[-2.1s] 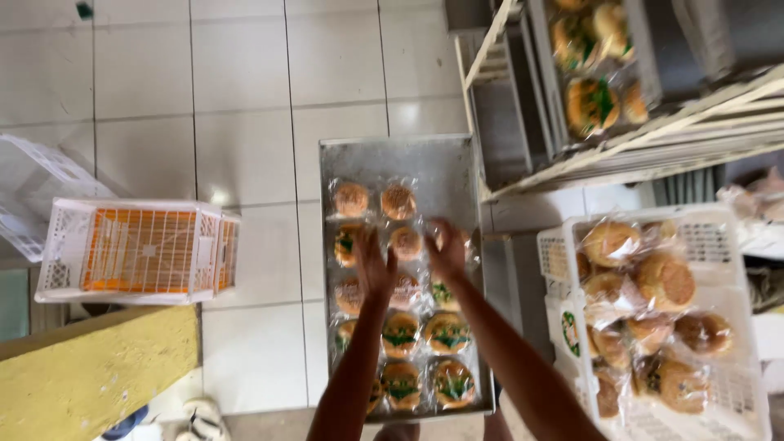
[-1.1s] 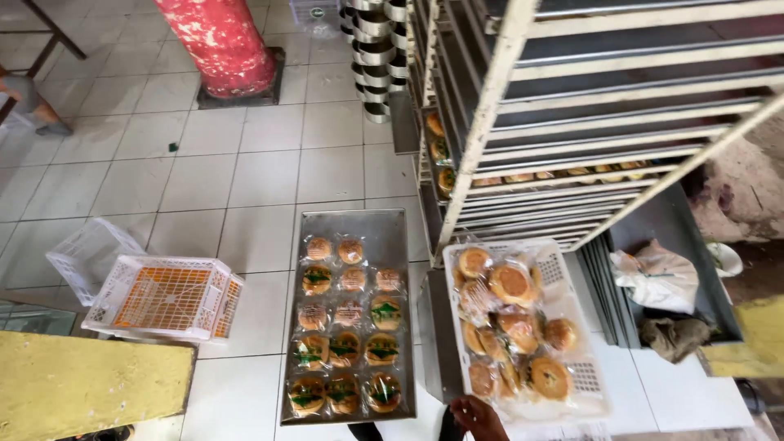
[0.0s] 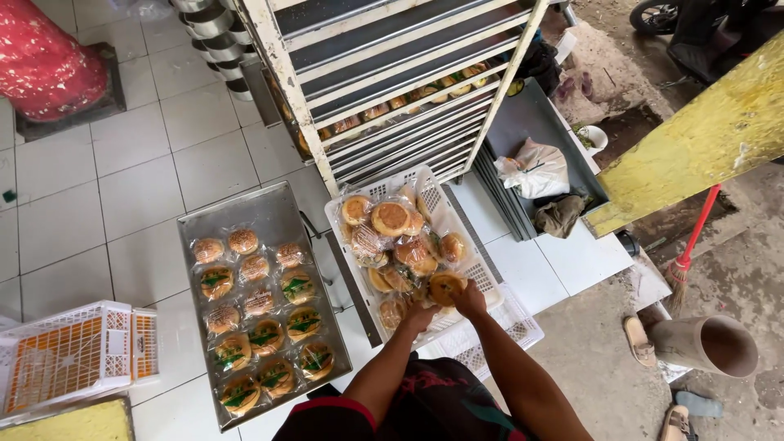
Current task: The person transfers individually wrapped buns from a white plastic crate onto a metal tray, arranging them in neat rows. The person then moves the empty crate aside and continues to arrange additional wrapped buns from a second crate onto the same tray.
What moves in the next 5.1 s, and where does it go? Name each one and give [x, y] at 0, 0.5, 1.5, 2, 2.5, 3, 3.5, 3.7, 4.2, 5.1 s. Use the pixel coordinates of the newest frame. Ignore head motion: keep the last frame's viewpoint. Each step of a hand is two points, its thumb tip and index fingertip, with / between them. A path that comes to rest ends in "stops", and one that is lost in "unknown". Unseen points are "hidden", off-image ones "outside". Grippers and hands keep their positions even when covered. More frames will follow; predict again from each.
wrapped bun with green label: [446, 288] [439, 288] [401, 254] [322, 281] [275, 272] [268, 229] [278, 220] stops
left hand: [444, 304]/[427, 303] [442, 289]/[425, 298] [391, 238]/[396, 242] [319, 268]/[321, 267] [251, 281]/[258, 279] [257, 237]/[253, 234] [279, 231]/[268, 221] [277, 230]/[265, 222] [266, 275]/[256, 267] [327, 337]/[328, 331]
right hand: [446, 294]/[463, 283] [443, 291]/[455, 291] [411, 273]/[405, 245] [343, 280]/[341, 254] [291, 264]/[304, 254] [281, 232]/[290, 226] [291, 230]/[292, 219] [290, 232]/[291, 222] [283, 259]/[284, 255] [439, 332]/[437, 326]

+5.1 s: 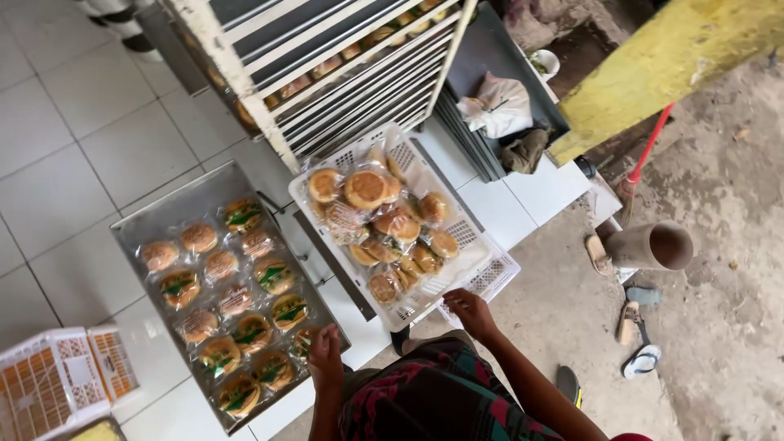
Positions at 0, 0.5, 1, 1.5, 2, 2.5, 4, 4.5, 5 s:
wrapped brown bun with white print: [434, 207] [434, 207] [426, 194] [429, 190] [435, 200] [407, 242] [179, 245] [179, 237] [178, 235]
left hand: [334, 333]/[333, 327] [390, 265]/[392, 258] [382, 257]/[382, 252] [378, 260]/[379, 255] [380, 256]/[381, 253] [399, 250]/[386, 240] [178, 256]/[169, 253] [192, 239]/[180, 240] [189, 240]/[176, 237]
right hand: [448, 304]/[444, 298] [450, 235]/[453, 230] [429, 209]/[433, 213] [431, 205]/[436, 207] [438, 217]/[436, 216] [427, 248]/[423, 250] [197, 244]/[202, 234] [192, 234]/[190, 232] [187, 240]/[192, 234]

